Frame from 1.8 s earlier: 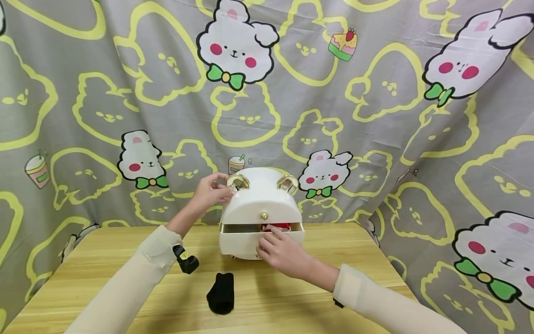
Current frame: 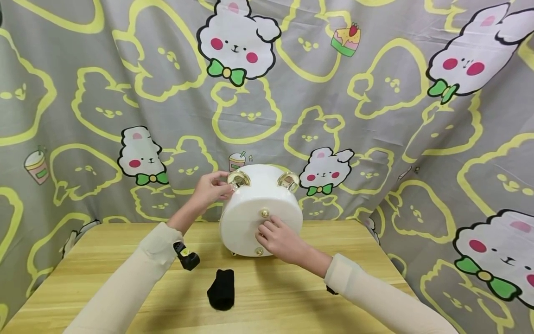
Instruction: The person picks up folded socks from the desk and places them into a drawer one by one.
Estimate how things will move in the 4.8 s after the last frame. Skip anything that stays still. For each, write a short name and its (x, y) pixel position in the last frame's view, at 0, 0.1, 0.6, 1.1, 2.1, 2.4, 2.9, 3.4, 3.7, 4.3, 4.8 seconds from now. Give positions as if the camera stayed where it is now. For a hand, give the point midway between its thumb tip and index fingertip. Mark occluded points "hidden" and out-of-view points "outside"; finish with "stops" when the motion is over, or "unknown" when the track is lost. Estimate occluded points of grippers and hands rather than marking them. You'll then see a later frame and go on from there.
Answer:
white curved drawer with gold knob: (260, 250) (260, 250) (260, 250) (260, 250) (260, 249) (260, 249) (260, 249) (259, 249) (260, 250) (261, 256) (262, 264)
right hand: (259, 235) (259, 236) (258, 239) (260, 255) (256, 253) (257, 253) (256, 253) (256, 254) (256, 256) (258, 268) (258, 281)

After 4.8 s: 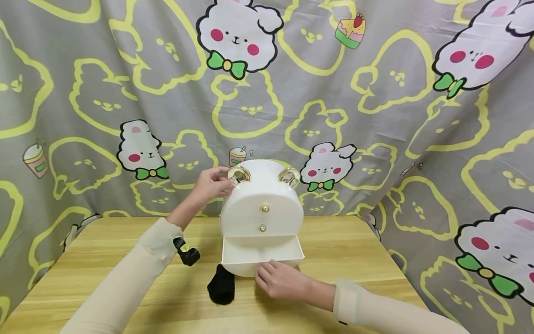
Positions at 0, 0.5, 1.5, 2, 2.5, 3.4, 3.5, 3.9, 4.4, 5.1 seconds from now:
folded black sock: (221, 285) (221, 285) (221, 285) (221, 285) (221, 285) (221, 285) (218, 286) (216, 290) (215, 297) (215, 305)
right hand: (258, 277) (260, 285) (260, 279) (258, 278) (250, 286) (218, 290) (217, 291) (213, 302) (214, 305) (216, 315)

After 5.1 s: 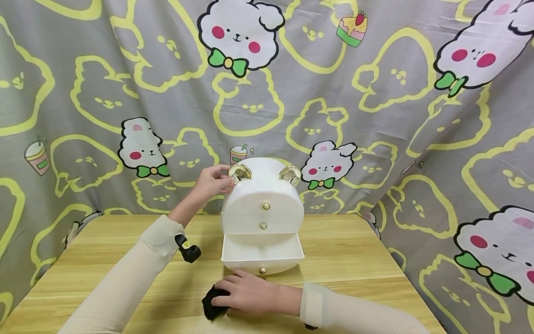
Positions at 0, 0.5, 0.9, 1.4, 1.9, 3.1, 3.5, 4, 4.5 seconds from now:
folded black sock: (216, 302) (217, 304) (217, 305) (216, 307) (216, 307) (236, 260) (254, 249) (271, 243) (275, 246)
right hand: (217, 312) (217, 316) (216, 317) (216, 316) (215, 316) (237, 269) (254, 258) (272, 249) (276, 252)

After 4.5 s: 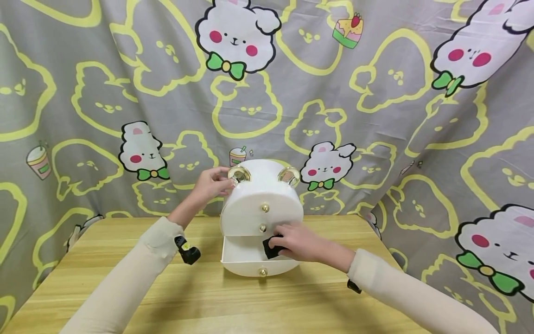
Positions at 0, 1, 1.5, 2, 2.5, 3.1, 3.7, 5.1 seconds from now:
folded black sock: (274, 247) (267, 252) (263, 254) (264, 254) (264, 255) (265, 253) (265, 253) (268, 248)
right hand: (275, 254) (266, 258) (263, 260) (263, 260) (264, 259) (263, 257) (258, 278) (260, 275)

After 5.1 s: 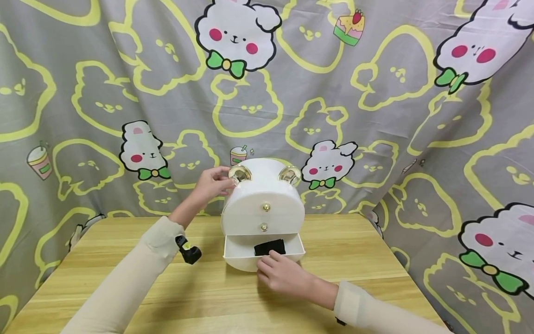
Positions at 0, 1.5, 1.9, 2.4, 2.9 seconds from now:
white curved drawer with gold knob: (264, 255) (262, 248) (262, 245) stops
folded black sock: (270, 248) (267, 239) (267, 237) hidden hidden
right hand: (261, 274) (260, 259) (261, 255) stops

